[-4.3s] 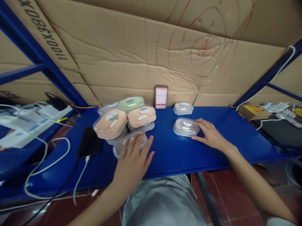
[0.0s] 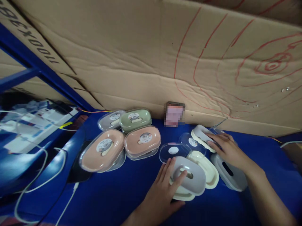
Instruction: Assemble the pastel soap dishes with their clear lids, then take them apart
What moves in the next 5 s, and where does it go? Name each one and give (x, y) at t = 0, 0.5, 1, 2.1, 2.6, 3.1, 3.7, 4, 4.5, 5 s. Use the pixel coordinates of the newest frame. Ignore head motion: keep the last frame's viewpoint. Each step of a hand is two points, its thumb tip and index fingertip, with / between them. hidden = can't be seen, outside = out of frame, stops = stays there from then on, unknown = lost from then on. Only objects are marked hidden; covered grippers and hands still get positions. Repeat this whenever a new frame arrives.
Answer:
grey slotted soap tray: (188, 175) (180, 181) stops
grey slotted soap tray: (205, 136) (212, 136) stops
pink slotted soap tray: (143, 141) (143, 141) (159, 151) (186, 138) (190, 132) stops
grey slotted soap tray: hidden (143, 154) (143, 154) (145, 148) (149, 148) (148, 149) (151, 149) (150, 151) (151, 161) (152, 174)
clear lid with sticker: (223, 137) (232, 140) stops
clear lid with sticker: (144, 138) (144, 138) (161, 138) hidden hidden hidden hidden hidden hidden hidden
cream soap dish base: hidden hidden hidden (171, 153) (171, 145) stops
cream soap dish base: hidden hidden hidden hidden hidden hidden (157, 153) (145, 192) stops
left hand: (180, 201)/(187, 170) (153, 183)/(156, 168) (155, 170)/(156, 154) (156, 162)/(157, 145) (148, 154)/(150, 144) (147, 147)/(148, 140) (149, 147)/(148, 141) (150, 151)/(150, 144) (146, 146)/(148, 142) (144, 165)/(152, 155)
right hand: (209, 143)/(204, 134) (163, 150)/(154, 134) (175, 152)/(170, 134) (194, 152)/(183, 141) (174, 162)/(167, 148) (164, 167)/(158, 152) (166, 167)/(158, 156) (164, 165)/(153, 157) (162, 174)/(152, 167) (168, 186)/(162, 187)

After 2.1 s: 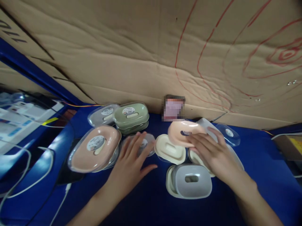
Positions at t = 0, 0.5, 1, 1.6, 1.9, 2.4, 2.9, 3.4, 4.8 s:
grey slotted soap tray: (143, 145) (147, 146) (147, 146) (149, 146) (149, 148) (150, 159) (153, 171) (137, 176) (137, 176)
pink slotted soap tray: (96, 149) (96, 149) (96, 149) (96, 149) (96, 149) (96, 149) (96, 149) (103, 159) (185, 151)
clear lid with sticker: (143, 143) (147, 143) (145, 143) (148, 144) (148, 146) (144, 144) (144, 148) hidden (136, 149)
clear lid with sticker: (96, 144) (96, 144) (96, 144) (96, 144) (96, 144) (96, 144) (96, 144) (101, 155) (207, 148)
cream soap dish base: (170, 149) (171, 141) stops
cream soap dish base: hidden hidden hidden (155, 149) (145, 189) stops
left hand: (155, 158)/(156, 141) (146, 151)/(148, 140) (145, 144)/(146, 136) (147, 144)/(146, 137) (148, 148)/(148, 140) (144, 143)/(146, 139) (142, 162)/(151, 152) (107, 176)/(77, 158) (153, 180)/(153, 160)
right hand: (194, 148)/(183, 137) (173, 158)/(166, 144) (163, 164)/(156, 149) (165, 163)/(157, 153) (164, 162)/(152, 154) (162, 171)/(151, 164) (169, 182)/(162, 184) (118, 170)/(90, 158) (189, 169)/(183, 159)

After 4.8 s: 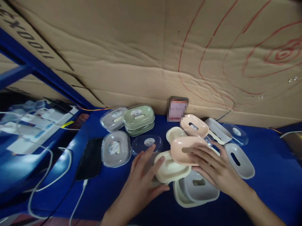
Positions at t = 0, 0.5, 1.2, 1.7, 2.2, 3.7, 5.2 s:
pink slotted soap tray: (190, 150) (184, 149) (175, 138) stops
grey slotted soap tray: (116, 149) (110, 148) (173, 173) (176, 174) (206, 126) (201, 123) (201, 123)
green slotted soap tray: (139, 117) (139, 117) (139, 117) (139, 117) (139, 117) (137, 137) (152, 168)
green slotted soap tray: (140, 129) (140, 129) (140, 129) (140, 129) (140, 129) (140, 129) (138, 122)
clear lid with sticker: (115, 148) (108, 150) (209, 134) (205, 141) (205, 141) hidden hidden
clear lid with sticker: (137, 113) (137, 113) (137, 113) (137, 113) (137, 113) (168, 132) hidden
clear lid with sticker: hidden hidden hidden hidden hidden (133, 118) (140, 118)
cream soap dish base: (172, 167) (172, 173) stops
cream soap dish base: hidden hidden hidden hidden (157, 149) (140, 156) hidden
left hand: (161, 177)/(160, 157) (126, 160)/(101, 146) (164, 194)/(171, 173) (176, 211)/(156, 160) (153, 166)/(154, 154) (134, 147)/(127, 122) (137, 132)/(129, 119)
right hand: (194, 166)/(188, 156) (181, 168)/(173, 158) (208, 150)/(212, 132) (189, 200)/(178, 175) (203, 139)/(198, 128) (171, 144)/(169, 124) (164, 162)/(157, 152)

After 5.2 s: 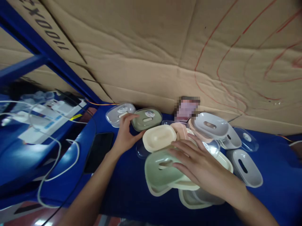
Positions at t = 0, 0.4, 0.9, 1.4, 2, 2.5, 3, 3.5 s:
green slotted soap tray: (147, 119) (158, 138) (165, 142) (163, 141) (171, 133) (176, 134) (176, 132) (177, 130)
grey slotted soap tray: (120, 115) (120, 115) (120, 115) (120, 115) (120, 114) (124, 117) (119, 117) (165, 165)
clear lid with sticker: (149, 116) (162, 132) (192, 141) hidden hidden hidden hidden hidden
clear lid with sticker: (122, 111) (122, 111) (122, 111) (122, 111) (122, 110) (125, 113) (121, 110) (173, 159)
left hand: (145, 130)/(138, 117) (150, 152)/(143, 129) (158, 161)/(158, 135) (158, 158)/(157, 134) (135, 127)/(133, 114) (130, 125)/(122, 114) (132, 125)/(106, 110) (165, 189)/(150, 148)
right hand: (175, 162)/(167, 152) (169, 153)/(163, 130) (185, 154)/(181, 136) (168, 156)/(163, 143) (180, 145)/(176, 144) (175, 147)/(172, 143) (177, 148)/(172, 135) (173, 187)/(166, 164)

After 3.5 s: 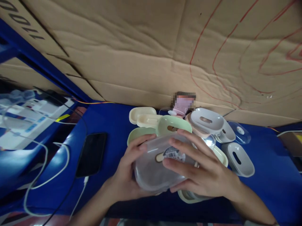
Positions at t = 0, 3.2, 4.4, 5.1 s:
grey slotted soap tray: (163, 163) (117, 134) (123, 181) (121, 178)
clear lid with sticker: (171, 157) (182, 159) stops
cream soap dish base: (156, 187) (156, 187) (156, 187) (159, 201)
left hand: (163, 188)/(145, 147) (124, 145)/(121, 137) (120, 203)/(126, 193) (152, 211)/(153, 207)

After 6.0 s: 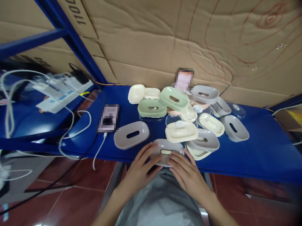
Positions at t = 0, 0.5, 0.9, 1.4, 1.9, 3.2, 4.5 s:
grey slotted soap tray: (204, 140) (204, 140) (204, 140) (204, 140) (204, 140) (204, 140) (206, 146)
grey slotted soap tray: (166, 152) (168, 152) (166, 157) (165, 157) (164, 155) (178, 158) (258, 129)
grey slotted soap tray: (132, 135) (132, 135) (132, 135) (132, 135) (132, 135) (132, 135) (149, 148)
clear lid with sticker: (181, 124) (179, 124) (181, 158) (167, 154) (167, 154) (181, 156) (261, 126)
left hand: (157, 165)/(162, 156) (159, 164)/(163, 156) (159, 168)/(157, 155) (159, 169)/(158, 152) (159, 167)/(158, 149) (155, 170)/(154, 150) (145, 161)/(149, 155)
right hand: (174, 169)/(166, 163) (189, 135)/(185, 131) (197, 151)/(191, 144) (165, 173)/(163, 151) (164, 171)/(161, 152) (182, 171)/(180, 155) (200, 161)/(199, 153)

